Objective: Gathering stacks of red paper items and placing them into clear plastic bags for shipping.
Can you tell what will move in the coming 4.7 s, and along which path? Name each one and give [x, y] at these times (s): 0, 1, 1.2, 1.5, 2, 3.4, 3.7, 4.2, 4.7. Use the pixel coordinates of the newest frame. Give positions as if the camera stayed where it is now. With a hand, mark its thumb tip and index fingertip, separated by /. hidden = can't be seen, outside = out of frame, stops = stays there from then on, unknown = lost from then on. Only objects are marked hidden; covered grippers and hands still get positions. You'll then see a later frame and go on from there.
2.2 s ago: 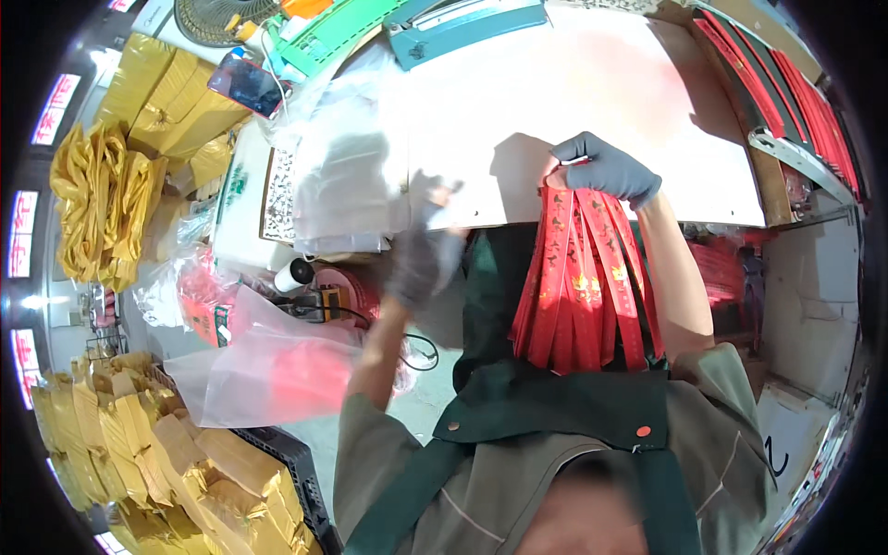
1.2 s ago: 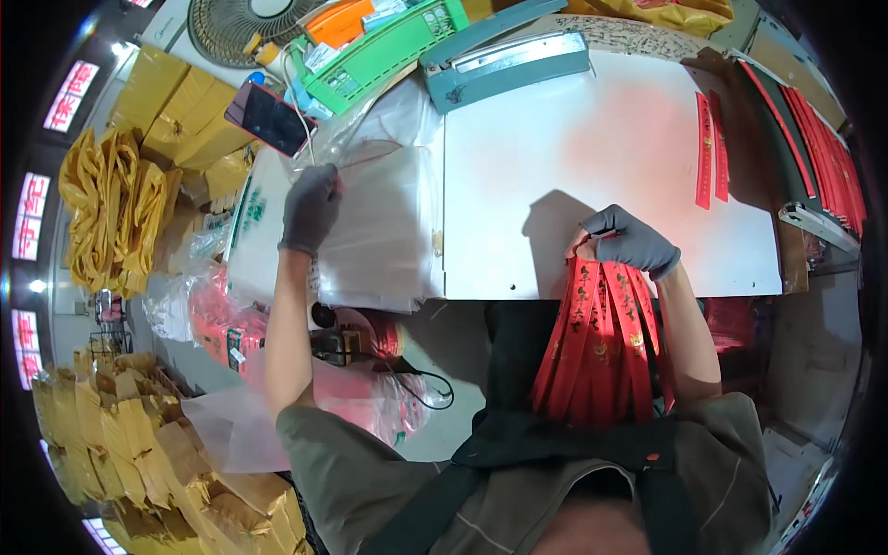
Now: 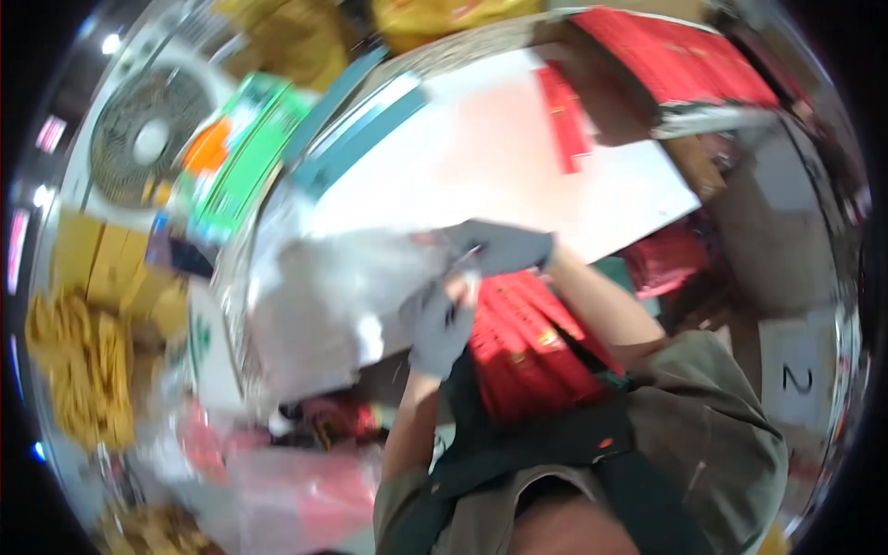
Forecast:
stack of red paper sleeves: [531, 344] [427, 195] [407, 248] [399, 236] [399, 169] [398, 209] stops
clear plastic bag: [347, 284] [447, 189] [419, 246] [394, 229] [394, 163] [396, 201] stops
stack of red paper sleeves: [666, 58] [666, 58] [666, 58] [666, 58] [666, 58] [582, 71] [560, 102] [564, 116] [575, 239]
teal heat sealer: [354, 128] [354, 128] [354, 128] [354, 128] [329, 138] [343, 133] stops
left hand: [457, 285]/[452, 280] [227, 227]/[237, 229] [334, 217]/[328, 205] [370, 214]/[352, 193] [357, 144]/[363, 142] [523, 120]/[491, 102] [511, 111]/[478, 96] [492, 111]/[455, 102] [514, 259]/[500, 238]
right hand: [457, 277]/[432, 258] [503, 136]/[494, 69] [413, 203]/[433, 148] [329, 149]/[331, 133] [334, 67]/[346, 45] [643, 65]/[656, 51] [534, 96]/[550, 67] [557, 89]/[580, 80] [571, 260]/[558, 221]

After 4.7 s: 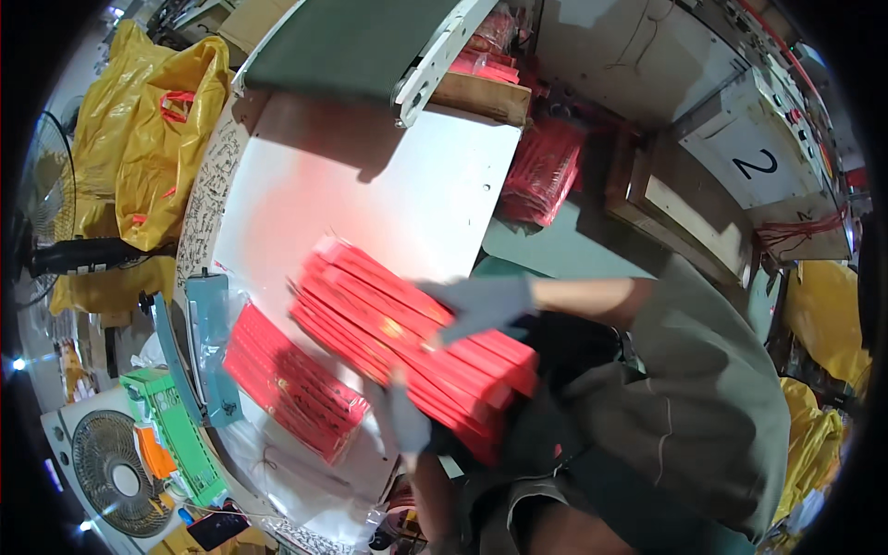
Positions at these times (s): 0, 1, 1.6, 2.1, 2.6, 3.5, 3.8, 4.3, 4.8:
stack of red paper sleeves: [409, 344] [374, 533] outside outside outside outside outside outside [174, 493]
clear plastic bag: hidden hidden [329, 497] [331, 501] [324, 484] [242, 508] [280, 480] [263, 446] [254, 381]
teal heat sealer: [201, 350] [201, 350] [201, 350] [201, 350] [201, 350] [201, 350] [201, 350] [201, 350] [208, 367]
left hand: [394, 360]/[373, 337] [436, 431]/[359, 383] [284, 506]/[273, 504] [320, 511]/[322, 515] [312, 474]/[310, 470] outside/[186, 537] [247, 498]/[221, 500] [313, 437]/[275, 415] [227, 389]/[223, 377]
right hand: [427, 351]/[398, 292] [386, 473]/[334, 435] [360, 431]/[363, 430] [359, 441]/[364, 438] [361, 407]/[358, 406] [240, 389]/[192, 408] [237, 445]/[153, 395] [175, 459]/[157, 435] [147, 323]/[144, 303]

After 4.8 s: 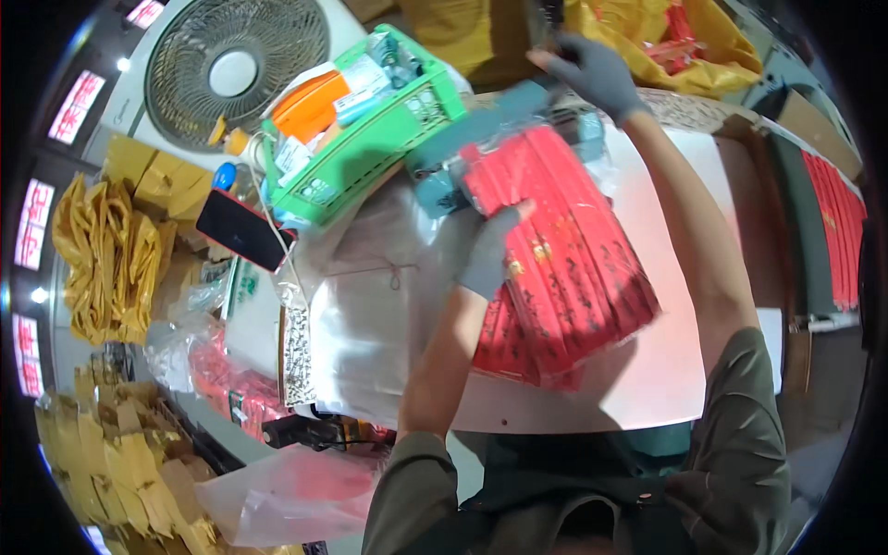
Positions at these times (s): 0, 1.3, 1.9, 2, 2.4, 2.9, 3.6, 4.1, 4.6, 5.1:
stack of red paper sleeves: [506, 340] [491, 390] [508, 440] [501, 442] [294, 479] [243, 512] hidden hidden hidden hidden
clear plastic bag: [506, 344] [487, 397] [504, 445] [497, 448] [291, 484] [243, 514] hidden hidden hidden hidden
stack of red paper sleeves: [562, 250] [553, 272] [536, 352] [537, 351] [326, 349] [237, 495] hidden hidden hidden hidden
clear plastic bag: [558, 241] [550, 262] [534, 338] [535, 336] [322, 346] [232, 496] hidden hidden hidden hidden
stack of red paper sleeves: [837, 229] [837, 229] [837, 229] [837, 229] [837, 229] [837, 229] [837, 229] [807, 227] [786, 235] [694, 249]
large translucent plastic bag of red packs: [294, 497] [294, 497] [294, 497] [297, 505] [310, 478] [317, 495] [337, 529] hidden hidden hidden
left hand: [535, 206]/[532, 189] [536, 267]/[510, 231] [203, 428]/[199, 420] [184, 456]/[178, 452] [220, 485]/[207, 459] [210, 489]/[203, 469] [285, 546]/[268, 503] [624, 322]/[638, 261] [665, 206]/[650, 168] [681, 200]/[663, 187]
right hand: [548, 58]/[560, 47] [598, 276]/[589, 252] [592, 363]/[559, 342] [591, 352]/[561, 334] [336, 344]/[325, 301] [263, 504]/[233, 483] [323, 424]/[319, 396] [809, 189]/[823, 186] [767, 235]/[780, 217] [702, 212]/[718, 197]

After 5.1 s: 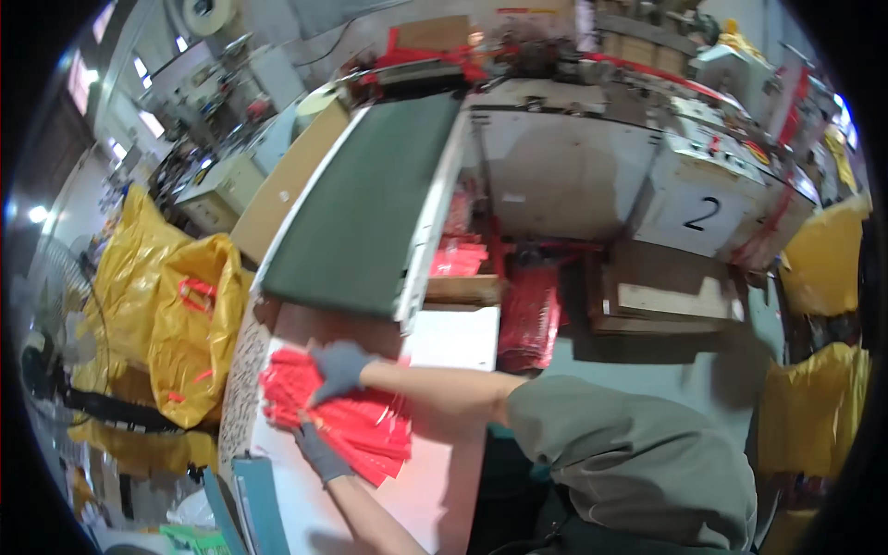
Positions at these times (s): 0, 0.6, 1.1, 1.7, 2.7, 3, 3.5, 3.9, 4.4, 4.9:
stack of red paper sleeves: [340, 413] [385, 519] outside [502, 538] [501, 540] [506, 544] [508, 539] [509, 533] [483, 530] outside
clear plastic bag: hidden hidden hidden outside outside outside outside outside [428, 535] outside
left hand: [306, 406]/[304, 402] [376, 536]/[378, 516] outside/[360, 544] outside outside outside outside outside outside unknown
right hand: [313, 395]/[318, 349] outside/[379, 494] outside outside outside outside outside [415, 549]/[409, 551] [521, 536]/[478, 527] outside

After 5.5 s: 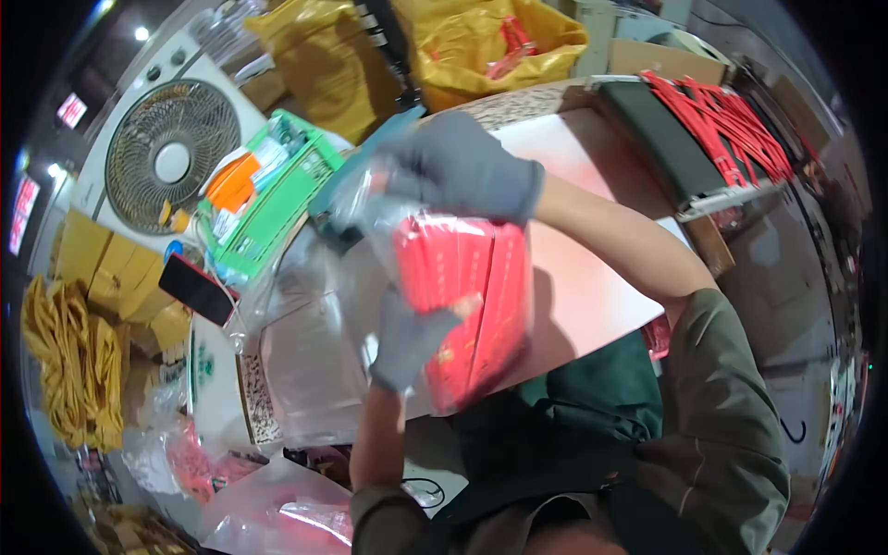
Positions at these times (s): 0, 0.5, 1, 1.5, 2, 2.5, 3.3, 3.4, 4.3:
stack of red paper sleeves: [465, 298] [446, 240] [433, 251] [429, 293] [416, 282] stops
clear plastic bag: [447, 284] [442, 235] [430, 245] [426, 285] [414, 273] stops
stack of red paper sleeves: [721, 128] [721, 128] [721, 128] [721, 128] [721, 128] [696, 127] [665, 152] [660, 148] [596, 175]
teal heat sealer: [354, 180] [380, 186] [370, 175] [386, 183] stops
left hand: [451, 289]/[437, 261] [403, 209]/[401, 205] [386, 220]/[401, 223] [436, 223]/[429, 197] [554, 182]/[539, 166] [547, 187]/[526, 162] [558, 178]/[535, 154] [548, 173]/[523, 154] [552, 169]/[519, 152]
right hand: [393, 197]/[380, 150] [403, 120]/[412, 105] [406, 125]/[414, 118] [643, 67]/[647, 68] [649, 74]/[646, 71] [641, 103]/[636, 83] [718, 131]/[725, 136] [694, 132]/[701, 131] [597, 148]/[617, 146]

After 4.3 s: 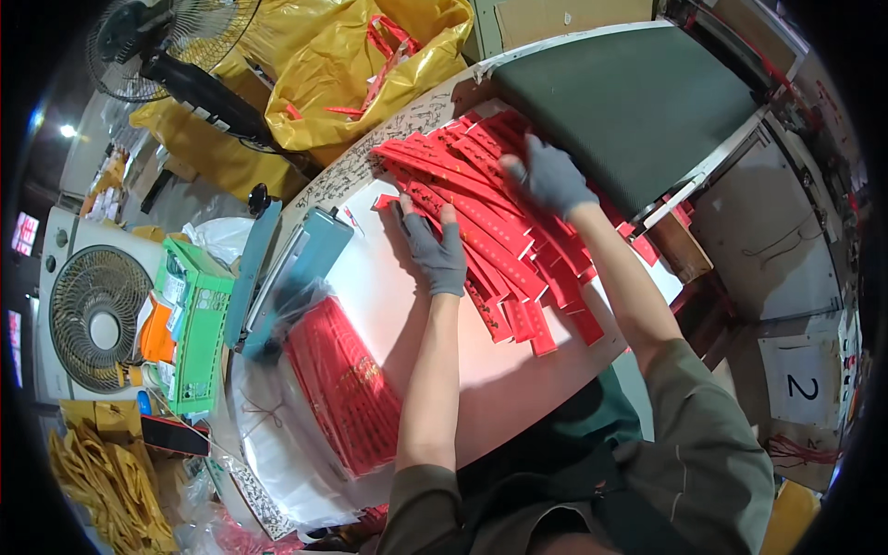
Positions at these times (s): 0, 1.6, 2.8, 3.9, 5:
stack of red paper sleeves: [493, 222] [478, 524] [447, 551] [474, 482] [315, 479]
clear plastic bag: hidden [275, 547] outside [416, 518] [299, 474]
left hand: [449, 208]/[407, 197] [528, 477]/[432, 395] [312, 490]/[316, 486] [481, 500]/[469, 505] [338, 383]/[313, 351]
right hand: [499, 160]/[529, 141] [501, 524]/[450, 450] [401, 470]/[386, 466] [538, 471]/[517, 420] [265, 270]/[270, 208]

